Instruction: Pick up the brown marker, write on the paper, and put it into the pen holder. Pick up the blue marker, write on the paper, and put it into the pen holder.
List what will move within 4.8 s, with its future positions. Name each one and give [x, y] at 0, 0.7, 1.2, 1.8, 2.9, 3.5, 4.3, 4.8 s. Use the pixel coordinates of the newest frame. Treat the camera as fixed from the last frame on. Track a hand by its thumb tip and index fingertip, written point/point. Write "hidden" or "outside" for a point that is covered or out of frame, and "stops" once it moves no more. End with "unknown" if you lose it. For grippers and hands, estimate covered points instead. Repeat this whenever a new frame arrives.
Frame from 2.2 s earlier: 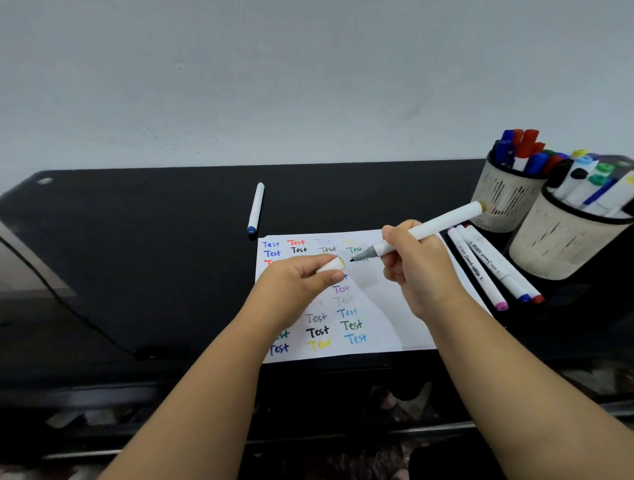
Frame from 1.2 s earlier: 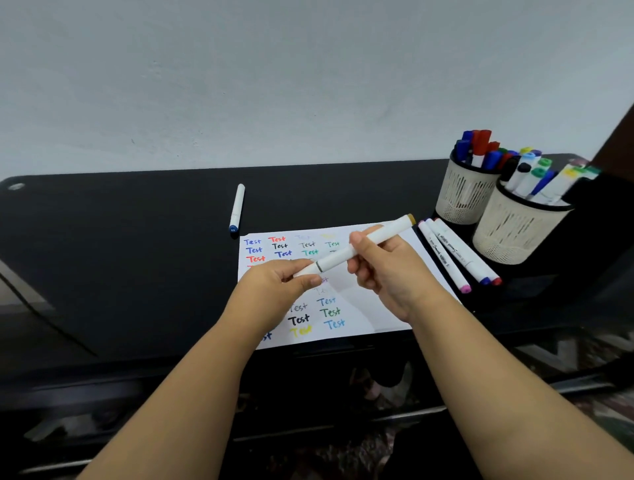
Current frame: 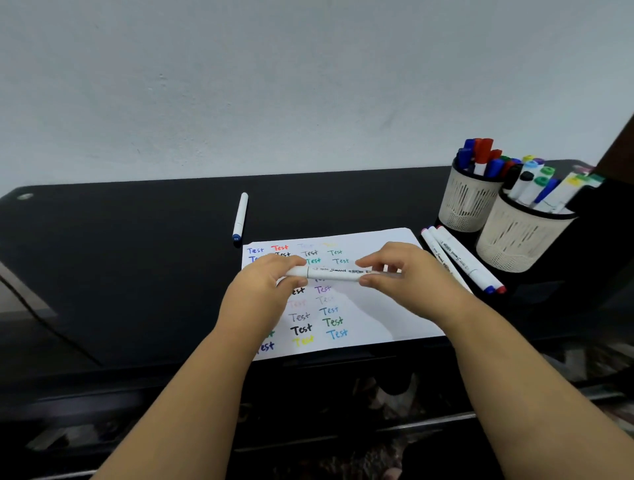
white marker with brown ends: [342, 274] [429, 252] [441, 255] [440, 255] hidden [435, 263] stops
white marker with blue ends: [240, 218] [240, 218] [240, 218] [240, 218] [241, 216] [273, 214] [333, 270] [330, 265]
left hand: [302, 271]/[307, 256] [331, 283]/[311, 257] [330, 282]/[312, 257] [330, 282]/[313, 257] [279, 296]/[273, 262] [276, 298]/[268, 265] [294, 285]/[293, 264] [294, 282]/[291, 261]
right hand: [357, 274]/[352, 261] [434, 265]/[430, 244] [454, 272]/[439, 252] [444, 264]/[441, 249] [260, 228]/[237, 228] [277, 219]/[277, 207] [344, 258]/[341, 253] [335, 259]/[332, 253]

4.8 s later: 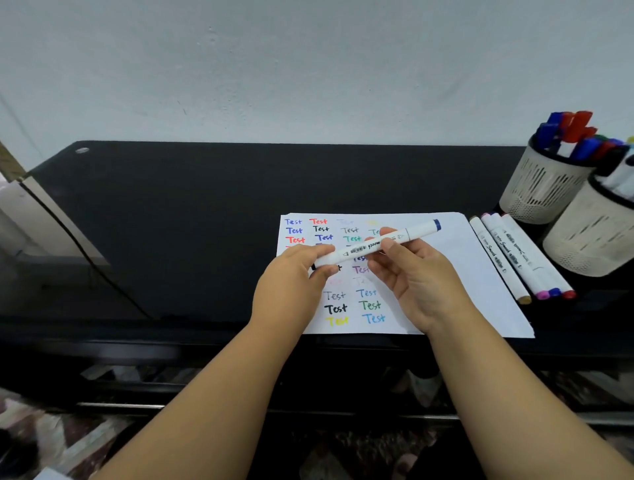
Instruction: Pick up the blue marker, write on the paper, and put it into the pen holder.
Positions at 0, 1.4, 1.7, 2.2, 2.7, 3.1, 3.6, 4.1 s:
white marker with blue ends: [374, 245] [459, 219] [447, 229] [432, 231] [440, 232] [440, 232] [447, 232] [448, 231]
left hand: [333, 259]/[331, 237] [339, 239]/[334, 221] [337, 239]/[332, 222] [344, 240]/[339, 222] stops
right hand: [380, 239]/[377, 232] [418, 213]/[426, 222] [410, 223]/[423, 235] [400, 225]/[413, 243] [411, 234]/[417, 241] [414, 231]/[420, 240] [423, 235]/[439, 240] [424, 233]/[439, 239]

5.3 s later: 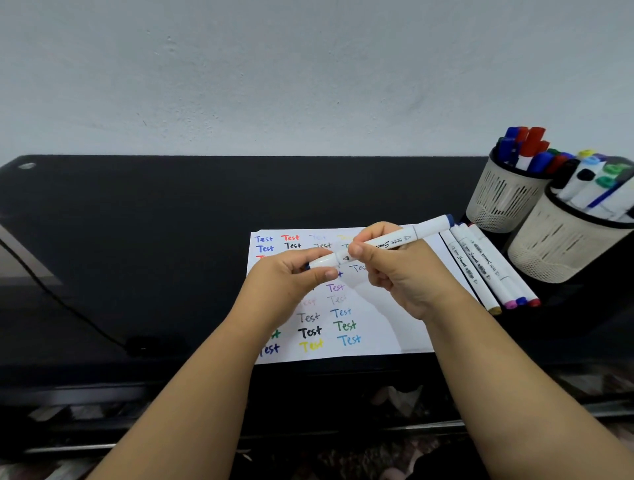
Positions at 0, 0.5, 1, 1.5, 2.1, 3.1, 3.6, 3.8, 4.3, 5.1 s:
white marker with blue ends: [388, 240] [371, 245] [359, 244] [385, 249] [632, 153] [610, 175] [592, 186] [585, 194] [589, 198] [589, 198]
bunch of white markers with pink, blue and red ends: [494, 266] [494, 266] [494, 266] [494, 266] [494, 266] [494, 266] [494, 266] [494, 266] [484, 248] [486, 271]
left hand: [341, 265]/[340, 246] [337, 261]/[344, 247] [318, 256]/[325, 245] [335, 249]/[321, 211] [406, 258]/[394, 234] [404, 261]/[395, 238] [404, 260]/[394, 237] [406, 260]/[396, 238] [405, 260]/[395, 237] [413, 270]/[405, 244]
right hand: [345, 246]/[356, 247] [363, 236]/[360, 246] [380, 229]/[383, 227] [396, 250]/[388, 249] [628, 178]/[633, 159] [599, 173]/[632, 147] [584, 185]/[605, 164] [591, 183]/[600, 170] [483, 249]/[499, 236] [484, 283]/[481, 238]

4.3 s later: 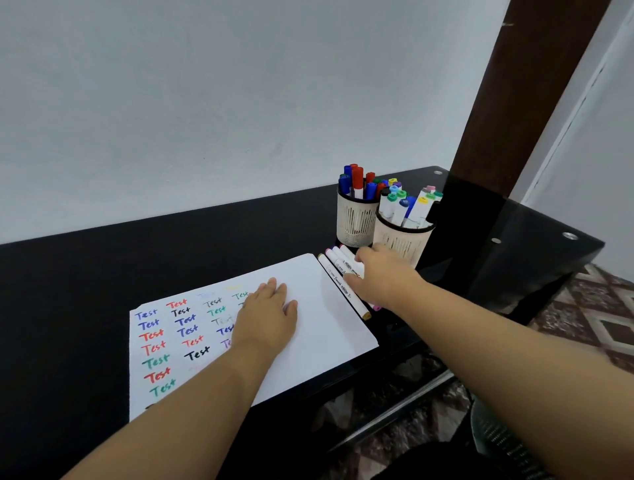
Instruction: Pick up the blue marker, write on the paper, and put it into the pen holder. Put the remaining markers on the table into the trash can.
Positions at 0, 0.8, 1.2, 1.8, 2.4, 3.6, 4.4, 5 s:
bunch of white markers with pink, blue and red ends: [349, 266] [355, 284] [383, 294] [544, 372] outside hidden hidden hidden
white paper with colorful test writing: [244, 333] [244, 333] [244, 333] [244, 333] [244, 333] [244, 333] [258, 335] [263, 311]
left hand: [290, 295]/[280, 274] [298, 302]/[288, 279] [340, 319]/[337, 299] [510, 389]/[499, 375] [490, 420]/[489, 406] [332, 327]/[327, 301] [184, 354]/[155, 361] [186, 327]/[162, 332]
right hand: [344, 269]/[356, 254] [354, 296]/[346, 258] [392, 314]/[391, 300] [562, 400]/[556, 379] [549, 469]/[536, 453] [372, 323]/[374, 315] [309, 313]/[335, 291] [322, 292]/[338, 280]

